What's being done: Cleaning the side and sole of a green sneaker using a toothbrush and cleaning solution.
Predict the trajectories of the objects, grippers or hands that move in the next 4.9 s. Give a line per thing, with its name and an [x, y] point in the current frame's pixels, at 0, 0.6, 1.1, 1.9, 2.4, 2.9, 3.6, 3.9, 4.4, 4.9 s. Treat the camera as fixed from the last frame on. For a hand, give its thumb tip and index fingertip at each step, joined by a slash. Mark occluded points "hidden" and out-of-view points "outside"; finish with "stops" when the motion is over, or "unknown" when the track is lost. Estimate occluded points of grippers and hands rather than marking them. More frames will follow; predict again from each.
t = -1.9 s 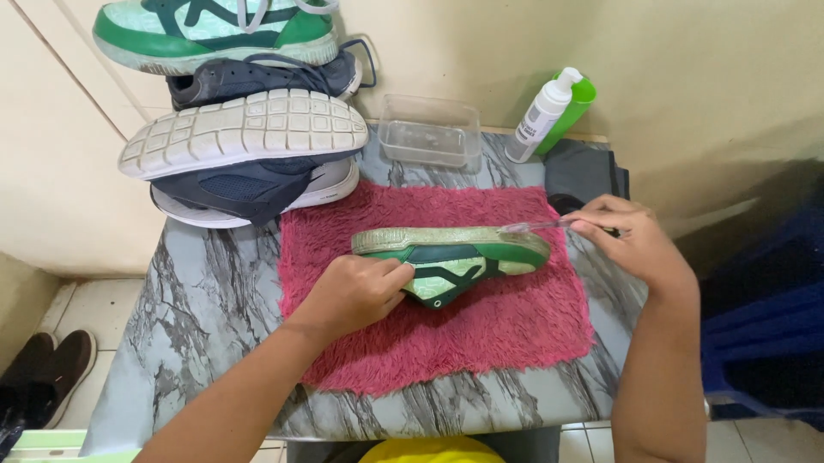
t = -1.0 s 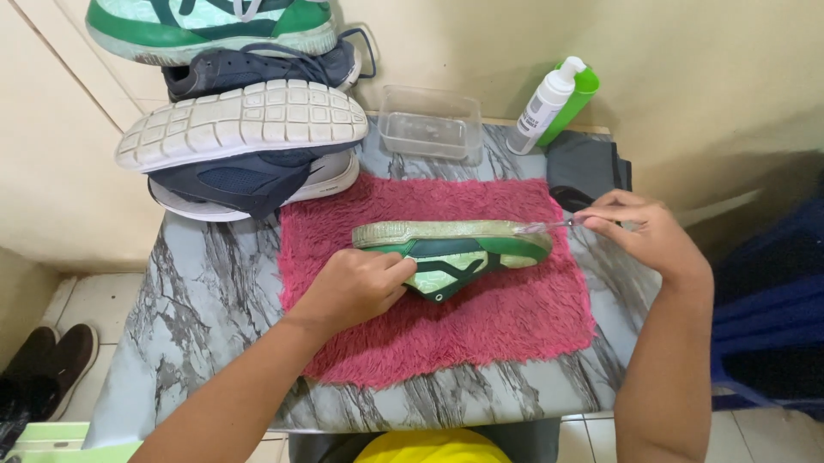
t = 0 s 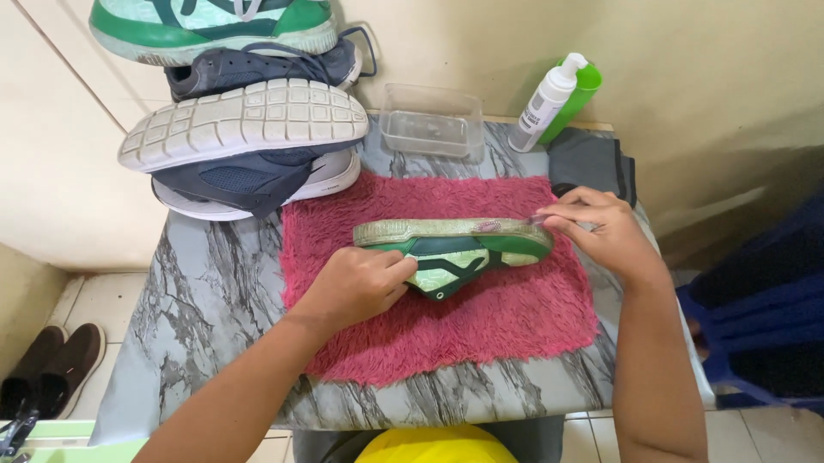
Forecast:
clear toothbrush with pink bristles: [528, 221] [525, 220] [546, 217] [554, 215] [538, 213] [493, 217] [476, 213] [543, 216] [427, 217] [438, 212]
right hand: [548, 224]/[538, 215] [546, 222]/[543, 212] [568, 221]/[559, 209] [576, 216]/[568, 221] [565, 213]/[554, 211] [521, 217]/[510, 213] [507, 213]/[495, 208] [580, 210]/[564, 211] [454, 214]/[446, 208] [466, 211]/[459, 205]

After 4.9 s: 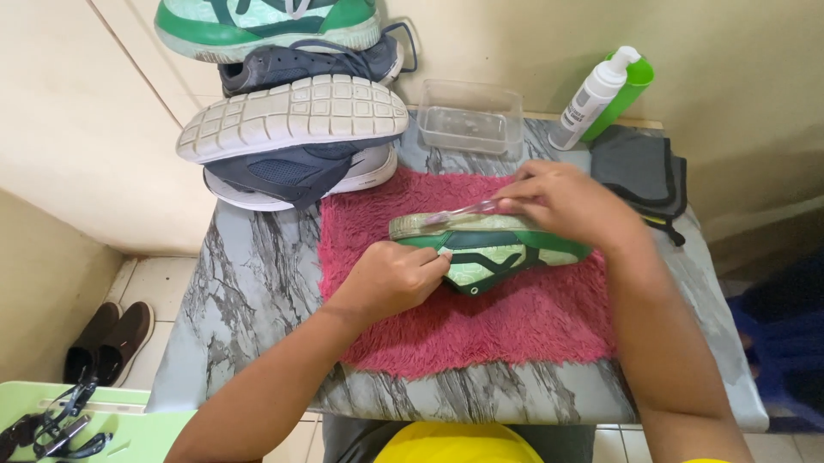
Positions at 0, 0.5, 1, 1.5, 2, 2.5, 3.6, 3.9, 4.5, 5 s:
clear toothbrush with pink bristles: [474, 208] [519, 205] [512, 212] [588, 211] [569, 212] [516, 203] [498, 197] [464, 207] [452, 204] [449, 217]
right hand: [503, 208]/[495, 201] [553, 202]/[536, 196] [544, 210]/[528, 202] [625, 208]/[610, 208] [602, 212]/[584, 209] [553, 204]/[537, 194] [529, 196]/[517, 187] [497, 201]/[484, 193] [495, 202]/[481, 205] [488, 215]/[481, 217]

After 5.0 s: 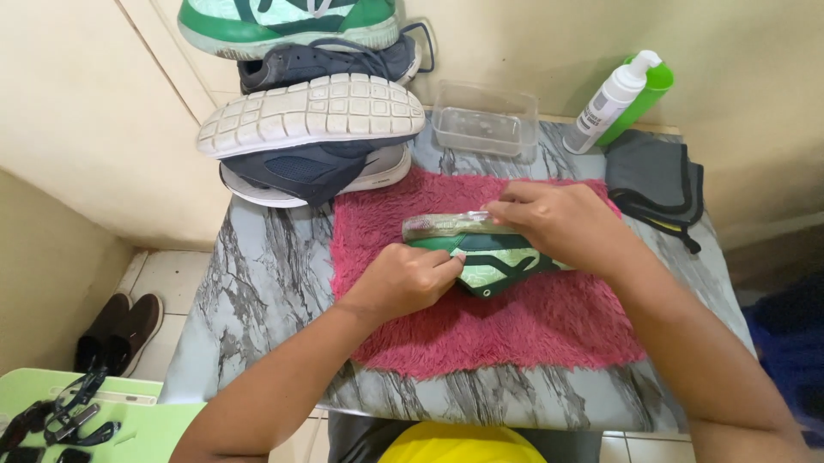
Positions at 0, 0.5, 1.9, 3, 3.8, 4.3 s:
green sneaker without laces: [496, 251] [496, 252] [498, 247] [485, 195] [484, 197] [504, 193]
clear toothbrush with pink bristles: [463, 217] [455, 215] [520, 174] [620, 89] [567, 146] [581, 139]
left hand: [451, 266]/[455, 269] [451, 266]/[456, 268] [444, 285]/[408, 245] [397, 174]/[422, 144] [470, 127]/[501, 107] [516, 127]/[536, 133]
right hand: [503, 216]/[496, 218] [497, 211]/[488, 213] [548, 193]/[549, 190] [639, 139]/[626, 141] [555, 178]/[564, 199] [574, 161]/[569, 192]

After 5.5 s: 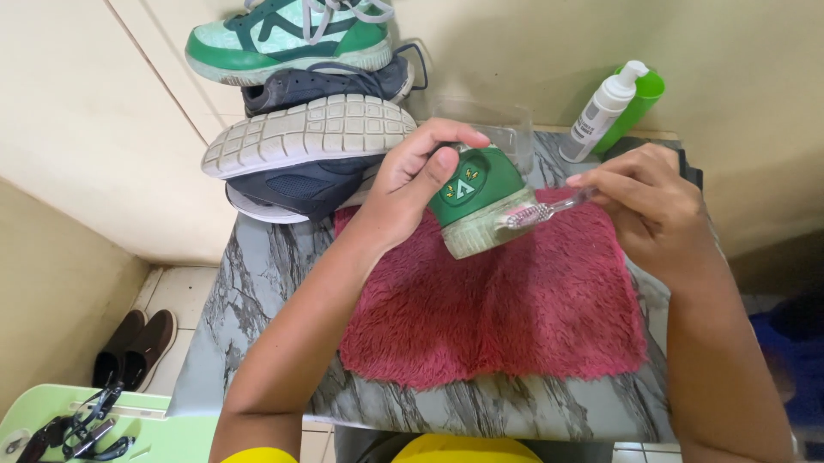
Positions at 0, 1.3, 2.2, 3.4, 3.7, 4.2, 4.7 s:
green sneaker without laces: [482, 199] [470, 244] [467, 236] stops
clear toothbrush with pink bristles: [556, 206] [576, 186] [587, 219] [598, 227] [564, 242] [582, 233] [593, 227]
left hand: [451, 151]/[481, 143] [401, 236]/[404, 236] [413, 221]/[405, 232] [409, 218]/[405, 219] stops
right hand: [591, 193]/[573, 179] [595, 202]/[593, 189] [623, 214]/[608, 206] [629, 224]/[618, 219] [597, 242]/[588, 229] [618, 219]/[605, 222] [626, 221]/[612, 216]

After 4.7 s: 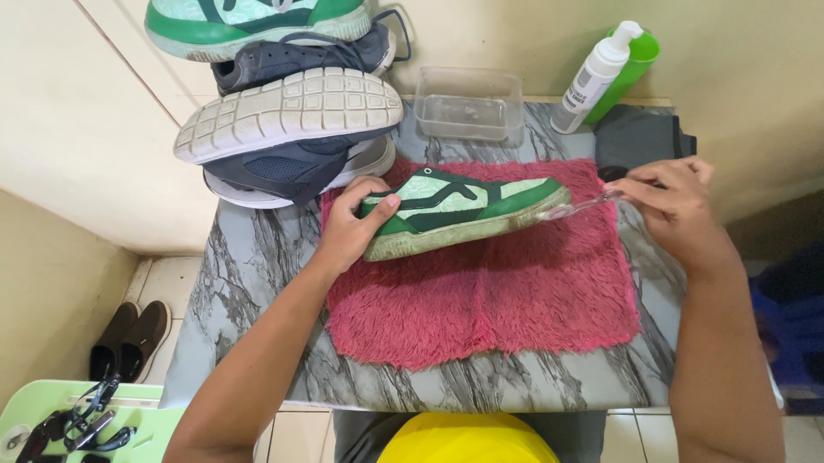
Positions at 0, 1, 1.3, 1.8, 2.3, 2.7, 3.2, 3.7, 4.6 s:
clear toothbrush with pink bristles: [587, 203] [604, 195] [556, 220] [555, 222] [555, 232] [567, 220] [547, 213] [559, 207] [585, 220]
right hand: [621, 195]/[607, 190] [647, 183]/[627, 183] [591, 211]/[578, 204] [590, 214]/[575, 210] [575, 232]/[580, 218] [595, 214]/[594, 208] [568, 210]/[569, 197] [583, 202]/[581, 196] [608, 219]/[606, 208]

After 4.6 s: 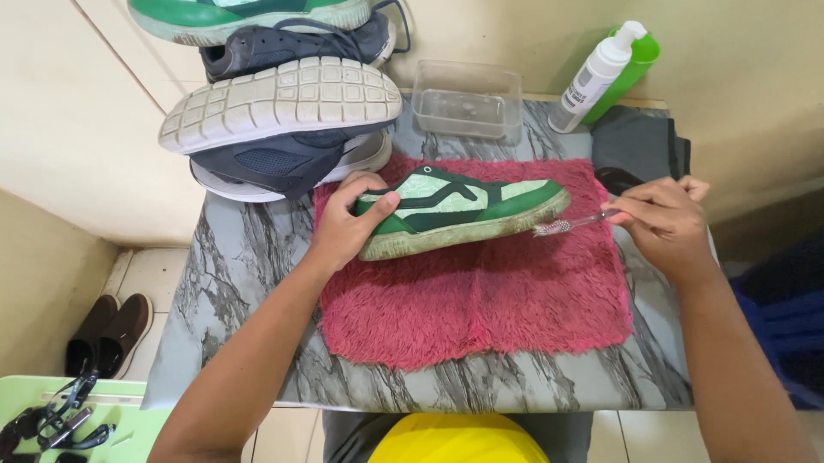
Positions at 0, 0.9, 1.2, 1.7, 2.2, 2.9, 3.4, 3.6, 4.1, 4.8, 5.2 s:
clear toothbrush with pink bristles: [583, 220] [569, 196] [587, 222] [581, 205] [575, 190] [541, 111] [473, 99] [467, 100] [463, 100] [484, 88] [498, 88]
left hand: [395, 195]/[390, 200] [396, 196]/[391, 197] [396, 197]/[391, 197] [396, 196]/[391, 198] [396, 196]/[392, 199] [399, 199]/[389, 201] [397, 204]/[388, 206] [397, 205]/[387, 206] [397, 205]/[387, 203] [398, 203]/[387, 202] [402, 202]/[395, 183]
right hand: [607, 220]/[604, 208] [588, 191]/[584, 184] [606, 221]/[603, 210] [597, 204]/[593, 194] [592, 188]/[588, 181] [570, 114]/[563, 102] [498, 106]/[490, 103] [487, 103]/[481, 99] [480, 110]/[475, 105] [506, 93]/[503, 86] [530, 100]/[524, 102]

